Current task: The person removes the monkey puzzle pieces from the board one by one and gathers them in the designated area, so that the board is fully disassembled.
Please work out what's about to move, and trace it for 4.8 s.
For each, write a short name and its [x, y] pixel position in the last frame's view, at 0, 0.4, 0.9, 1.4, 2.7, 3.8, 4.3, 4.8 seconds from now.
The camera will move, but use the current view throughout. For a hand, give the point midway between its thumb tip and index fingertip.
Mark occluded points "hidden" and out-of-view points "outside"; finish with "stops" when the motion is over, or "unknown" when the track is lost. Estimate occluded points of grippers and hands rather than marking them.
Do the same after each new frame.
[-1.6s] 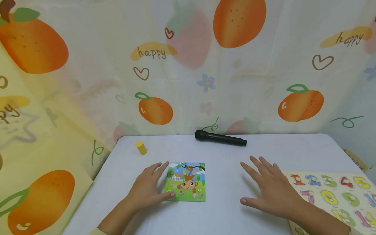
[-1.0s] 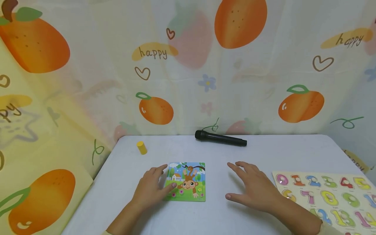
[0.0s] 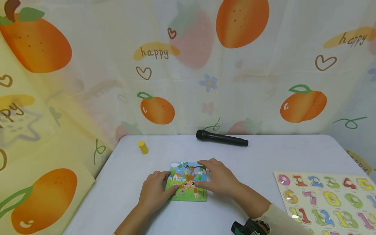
right hand: [193, 173] [182, 170] [175, 166] [173, 168] [177, 167] [175, 163] stops

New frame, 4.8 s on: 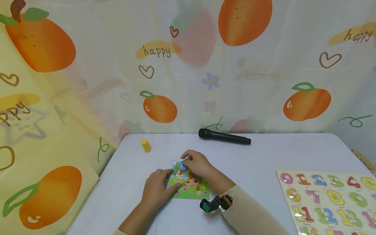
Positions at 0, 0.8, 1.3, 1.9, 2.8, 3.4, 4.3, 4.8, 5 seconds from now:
puzzle piece with cloud and leaves: [182, 166] [198, 160] [209, 161] [218, 165] [218, 167] [217, 167] hidden hidden hidden
right hand: [179, 160] [196, 155] [206, 155] [214, 159] [213, 160] [211, 156] [185, 162] [181, 166] [181, 168]

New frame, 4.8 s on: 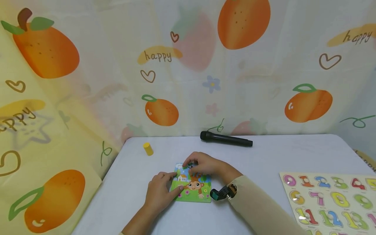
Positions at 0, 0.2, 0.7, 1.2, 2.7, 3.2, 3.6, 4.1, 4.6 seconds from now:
left hand: [176, 180] [177, 180] [177, 180] [176, 180] [182, 182] [186, 182] stops

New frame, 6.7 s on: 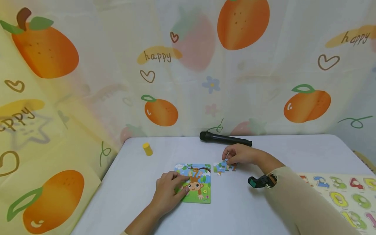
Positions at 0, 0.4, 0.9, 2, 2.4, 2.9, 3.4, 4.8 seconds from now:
puzzle piece with monkey tail: [227, 166] [232, 167] stops
left hand: [186, 182] [186, 183] [186, 183] [190, 182] [197, 184] stops
right hand: [221, 161] [226, 163] [226, 163] [225, 160] [224, 157] [215, 157] [204, 160] [195, 173]

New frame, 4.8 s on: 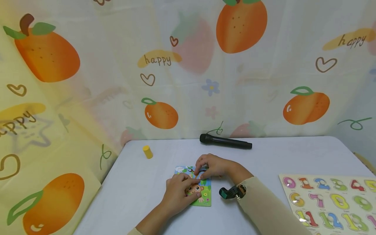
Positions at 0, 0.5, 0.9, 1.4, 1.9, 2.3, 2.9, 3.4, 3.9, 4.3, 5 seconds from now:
puzzle piece with branch and tree: [203, 171] [203, 172] [203, 173] [202, 172] [201, 171] [200, 171] [215, 170] [231, 168] [244, 167] [251, 170] [255, 170]
right hand: [195, 175] [196, 176] [198, 176] [196, 171] [195, 169] [195, 167] [207, 163] [222, 161] [235, 161] [241, 163] [245, 164]

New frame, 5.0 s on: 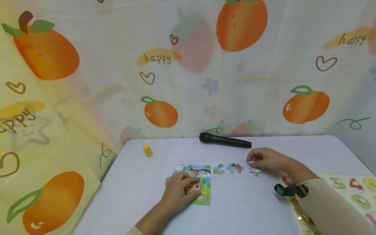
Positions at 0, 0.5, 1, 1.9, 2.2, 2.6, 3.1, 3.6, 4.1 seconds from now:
left hand: [197, 185] [197, 185] [195, 185] [179, 185] [174, 186] stops
right hand: [245, 163] [245, 165] [245, 163] [237, 160] [228, 159] [214, 162] [197, 167] [180, 175] [178, 181]

